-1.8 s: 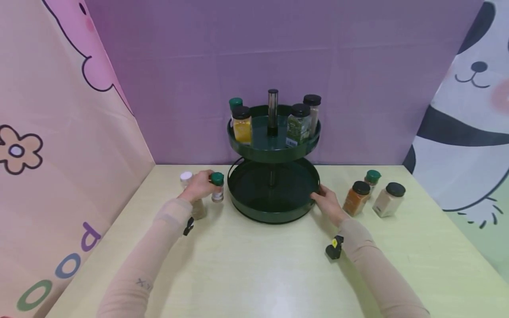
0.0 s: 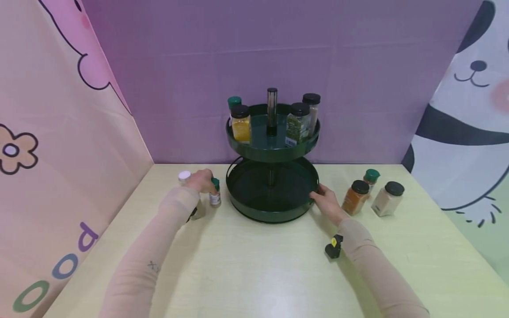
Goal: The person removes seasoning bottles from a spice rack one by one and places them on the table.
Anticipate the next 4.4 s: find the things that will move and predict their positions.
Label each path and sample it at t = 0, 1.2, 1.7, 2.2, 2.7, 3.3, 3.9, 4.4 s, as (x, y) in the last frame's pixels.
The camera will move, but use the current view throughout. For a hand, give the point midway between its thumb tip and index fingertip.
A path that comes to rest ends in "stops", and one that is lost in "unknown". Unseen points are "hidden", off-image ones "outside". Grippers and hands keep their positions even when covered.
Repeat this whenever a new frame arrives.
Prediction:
left hand: (215, 188) (220, 180) (226, 158) (225, 128) (231, 129) stops
right hand: (315, 187) (316, 187) (323, 187) (326, 193) (320, 197) (323, 171) (330, 115) (319, 105)

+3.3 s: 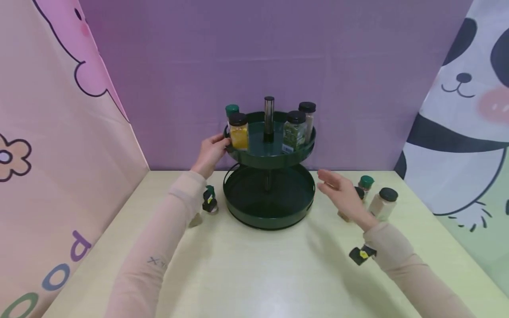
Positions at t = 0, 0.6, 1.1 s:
right hand: (319, 176) (326, 123) (315, 112)

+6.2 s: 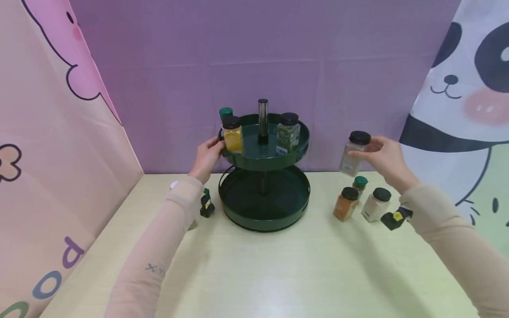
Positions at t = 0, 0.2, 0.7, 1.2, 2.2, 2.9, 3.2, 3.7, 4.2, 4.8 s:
gray spice jar with black lid: (354, 154) (360, 160) (370, 174) (373, 186) (372, 206) (369, 214) (371, 216) (373, 217) stops
right hand: (356, 146) (360, 153) (369, 169) (374, 180) (375, 199) (373, 207) (373, 209) (375, 210) stops

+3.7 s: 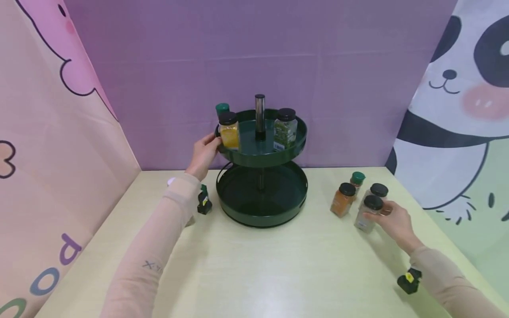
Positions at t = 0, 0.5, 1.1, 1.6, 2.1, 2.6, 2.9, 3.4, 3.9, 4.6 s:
right hand: (372, 206) (373, 208) (374, 209) (377, 205) (376, 185) (357, 161) (334, 146) (308, 134) (294, 123) (284, 121)

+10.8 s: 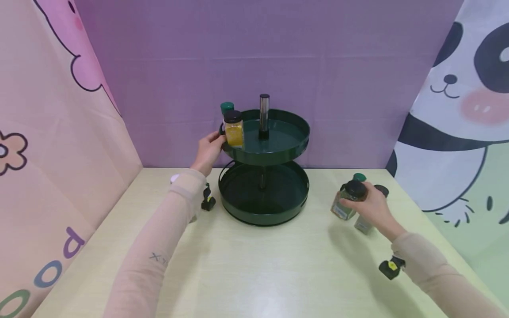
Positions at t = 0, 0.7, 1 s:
green herb jar with black lid: (350, 201) (346, 214) (345, 217)
right hand: (348, 192) (345, 205) (345, 208)

